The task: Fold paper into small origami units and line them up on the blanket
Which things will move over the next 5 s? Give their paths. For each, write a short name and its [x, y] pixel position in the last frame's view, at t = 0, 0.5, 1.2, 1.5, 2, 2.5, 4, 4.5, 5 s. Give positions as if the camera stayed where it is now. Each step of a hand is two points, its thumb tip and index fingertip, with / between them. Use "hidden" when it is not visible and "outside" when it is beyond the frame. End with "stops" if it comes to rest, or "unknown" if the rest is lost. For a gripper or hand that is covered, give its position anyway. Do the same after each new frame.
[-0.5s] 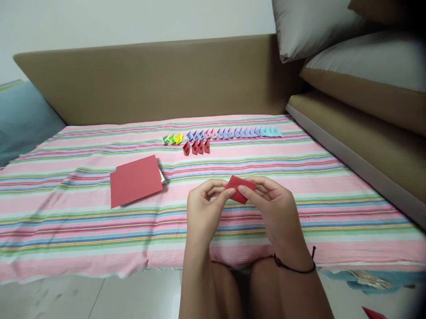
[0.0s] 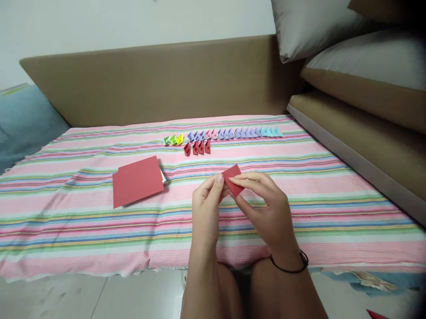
small folded red paper: [234, 180] [234, 194] [243, 188] [244, 184] [244, 181] [241, 183] [244, 186] [246, 188] [249, 190]
left hand: [225, 176]/[233, 174] [231, 184]/[226, 175] [239, 195]/[246, 188] [238, 191]/[243, 182] [239, 185]/[241, 172] [236, 183]/[238, 174] [246, 187]/[240, 174] [258, 189]/[241, 177] [247, 184]/[242, 185]
right hand: [237, 193]/[230, 182] [247, 198]/[236, 197] [256, 197]/[250, 193] [257, 193]/[256, 189] [257, 185]/[259, 186] [251, 186]/[254, 187] [248, 187]/[247, 185] [253, 180]/[252, 181] [251, 180]/[250, 181]

